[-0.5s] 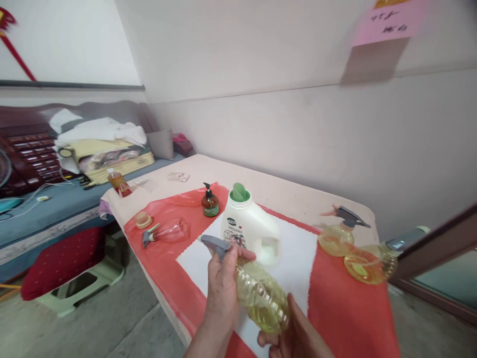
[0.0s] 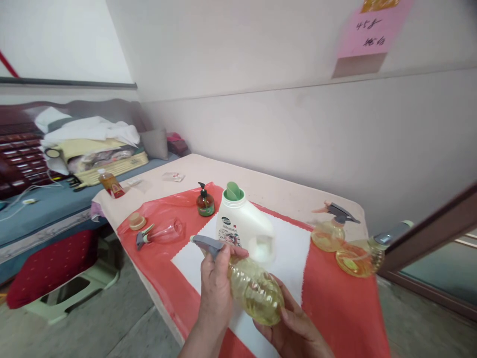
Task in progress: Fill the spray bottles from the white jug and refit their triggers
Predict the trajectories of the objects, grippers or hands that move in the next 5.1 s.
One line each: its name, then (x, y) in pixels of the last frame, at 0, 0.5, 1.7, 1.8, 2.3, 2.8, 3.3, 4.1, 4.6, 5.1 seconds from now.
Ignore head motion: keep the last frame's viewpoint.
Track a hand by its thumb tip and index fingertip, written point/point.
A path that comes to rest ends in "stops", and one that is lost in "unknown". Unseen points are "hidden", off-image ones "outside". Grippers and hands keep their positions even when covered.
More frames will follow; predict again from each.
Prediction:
yellow ribbed spray bottle: (255, 290) (274, 283) (256, 173) (253, 169) (239, 163) (273, 199) (286, 276) (273, 281) (267, 283) (259, 284)
grey spray trigger with tube: (209, 245) (170, 245) (165, 241) (164, 242) (161, 242) (165, 241) (167, 244) (215, 243) (218, 246) (209, 246)
left hand: (227, 246)/(237, 254) (185, 234)/(193, 240) (187, 231)/(195, 239) (187, 231)/(194, 239) (186, 231)/(193, 239) (187, 231)/(196, 238) (179, 232)/(190, 239) (226, 241)/(235, 245) (229, 243)/(240, 249) (224, 242)/(233, 249)
right hand: (278, 298)/(264, 275) (288, 281)/(277, 274) (255, 165)/(269, 143) (248, 160)/(264, 137) (228, 151)/(245, 128) (292, 188)/(299, 175) (315, 273)/(301, 263) (301, 288)/(292, 270) (289, 299)/(289, 276) (275, 303)/(280, 271)

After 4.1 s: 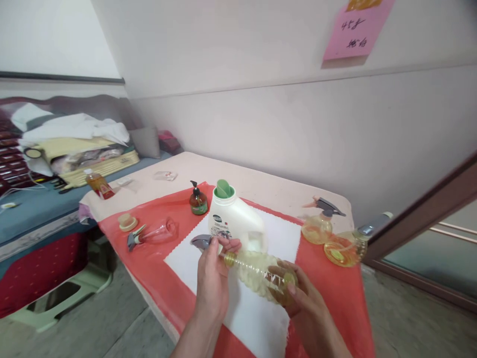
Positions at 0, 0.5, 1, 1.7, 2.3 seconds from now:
yellow ribbed spray bottle: (262, 275) (256, 278) (249, 279) (245, 283) (242, 282)
right hand: (288, 280)/(281, 264) (277, 292)/(278, 269) (264, 296)/(270, 265) (262, 302)/(263, 267) (260, 297)/(254, 273)

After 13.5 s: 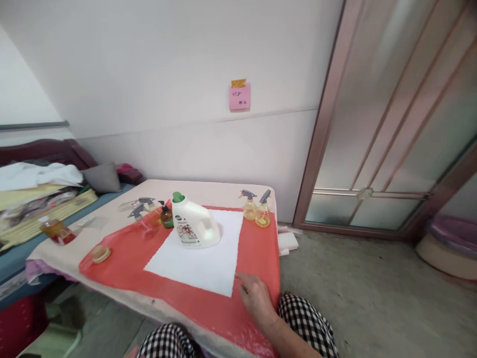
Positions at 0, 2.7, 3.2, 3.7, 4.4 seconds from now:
yellow ribbed spray bottle: (262, 216) hidden hidden (220, 214) (200, 182)
grey spray trigger with tube: (265, 197) hidden (158, 237) (141, 239) (144, 237)

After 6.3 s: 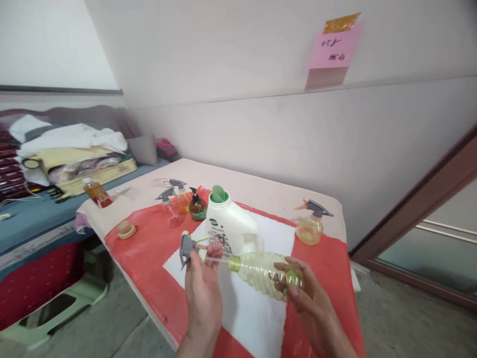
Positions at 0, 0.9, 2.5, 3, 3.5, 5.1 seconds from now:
yellow ribbed spray bottle: (265, 274) (248, 284) (233, 299) (143, 236) (155, 227) (206, 238)
grey spray trigger with tube: (186, 249) (199, 249) (188, 257) (120, 217) (139, 206) (187, 212)
yellow spray bottle with orange trigger: (309, 230) (309, 230) (309, 230) (309, 230) (309, 230) (343, 250)
left hand: (192, 250)/(204, 247) (205, 254)/(223, 250) (216, 255)/(216, 250) (140, 216)/(134, 216) (149, 215)/(143, 213) (343, 248)/(321, 222)
right hand: (291, 280)/(288, 260) (267, 301)/(266, 265) unknown

